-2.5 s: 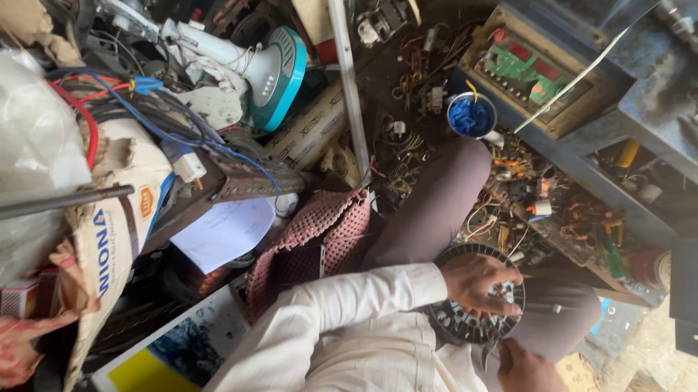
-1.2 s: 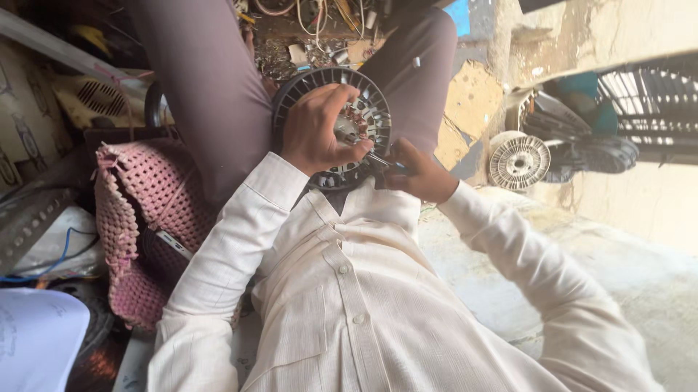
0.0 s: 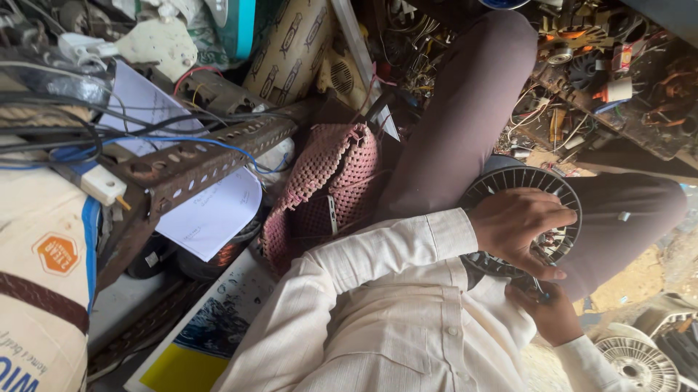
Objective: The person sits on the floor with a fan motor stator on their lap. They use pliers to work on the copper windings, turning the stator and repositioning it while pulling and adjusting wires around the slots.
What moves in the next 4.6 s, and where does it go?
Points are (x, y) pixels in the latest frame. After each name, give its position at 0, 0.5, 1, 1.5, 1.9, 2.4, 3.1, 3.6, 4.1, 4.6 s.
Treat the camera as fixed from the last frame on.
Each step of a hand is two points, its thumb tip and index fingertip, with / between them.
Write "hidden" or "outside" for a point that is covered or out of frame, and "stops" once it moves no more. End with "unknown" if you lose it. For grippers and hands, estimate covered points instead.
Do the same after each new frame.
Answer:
round fan motor stator with copper windings: (523, 223) (517, 222) (506, 219) (509, 220) (508, 219) (506, 220) (508, 221) (509, 215) stops
blue-handled pliers: (538, 287) (538, 287) (610, 294) (621, 280) (581, 282) (553, 283) (565, 281) (598, 293) (608, 297) (608, 297)
left hand: (559, 281)/(567, 221) (536, 259)/(544, 203) (528, 250)/(533, 195) (530, 251)/(537, 199) (533, 260)/(541, 205) (535, 261)/(543, 204) (525, 261)/(537, 202) (528, 239)/(534, 190) stops
right hand: (512, 297)/(513, 285) (489, 272)/(507, 266) (510, 280)/(514, 277) (512, 276)/(519, 274) (505, 280)/(520, 280) (490, 303)/(491, 275) (469, 277)/(481, 277) (500, 306)/(532, 299) (461, 313)/(473, 305) (482, 318)/(478, 315)

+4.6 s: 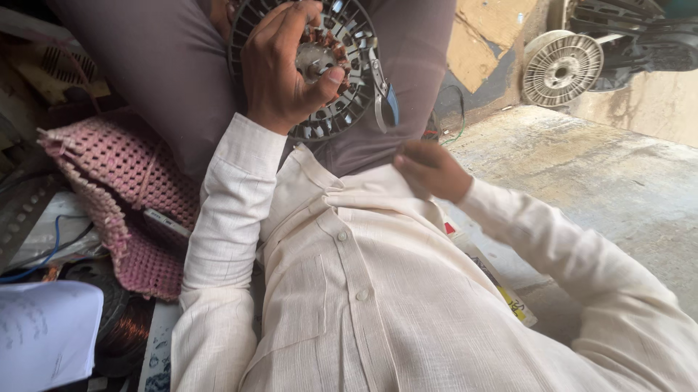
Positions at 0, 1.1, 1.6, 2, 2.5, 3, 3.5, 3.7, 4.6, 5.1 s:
blue-handled pliers: (382, 89) (398, 95) (362, 90) (375, 99) (376, 105) (372, 101) (374, 85) (365, 75) (375, 86) (388, 103)
left hand: (342, 71)/(318, 10) (354, 75)/(325, 16) (354, 68)/(325, 16) (361, 81)/(330, 13) (363, 90)/(332, 21) (354, 86)/(324, 16) (353, 86)/(323, 23) (354, 88)/(326, 25) (351, 79)/(317, 18) (334, 82)/outside
right hand: (402, 159)/(400, 158) (428, 106)/(436, 111) (395, 96)/(405, 95) (393, 119)/(392, 91) (387, 132)/(390, 121) (391, 125)/(399, 108) (400, 118)/(404, 116) (391, 106)/(393, 102) (375, 107)/(395, 98) (396, 109)/(393, 106)

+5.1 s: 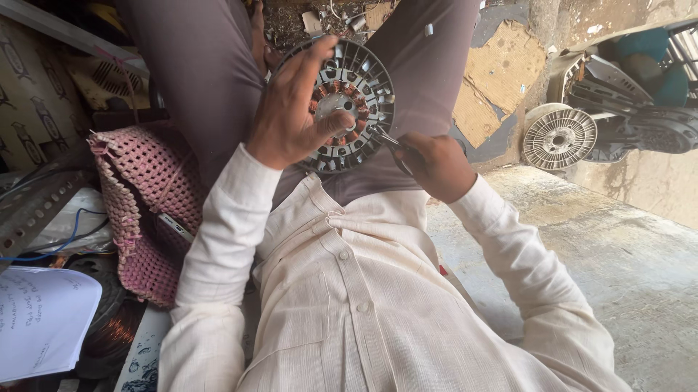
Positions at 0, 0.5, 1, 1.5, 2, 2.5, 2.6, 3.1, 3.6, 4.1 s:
blue-handled pliers: (395, 146) (399, 132) (401, 131) (391, 135) (391, 135) (400, 133) (398, 134) (400, 129) (397, 138) (403, 151)
left hand: (350, 123)/(328, 40) (320, 91)/(359, 44) (364, 124)/(366, 65) (369, 114)/(361, 82) (368, 119)/(362, 78) (375, 115)/(365, 79) (376, 114)/(366, 77) (378, 110)/(364, 79) (371, 117)/(361, 85) (375, 126)/(369, 88)
right hand: (402, 153)/(400, 150) (405, 134)/(401, 132) (405, 135)/(402, 131) (393, 146)/(391, 139) (403, 139)/(402, 136) (405, 137)/(402, 135) (409, 131)/(406, 130) (407, 131)/(402, 130) (395, 146)/(404, 144) (401, 168)/(409, 137)

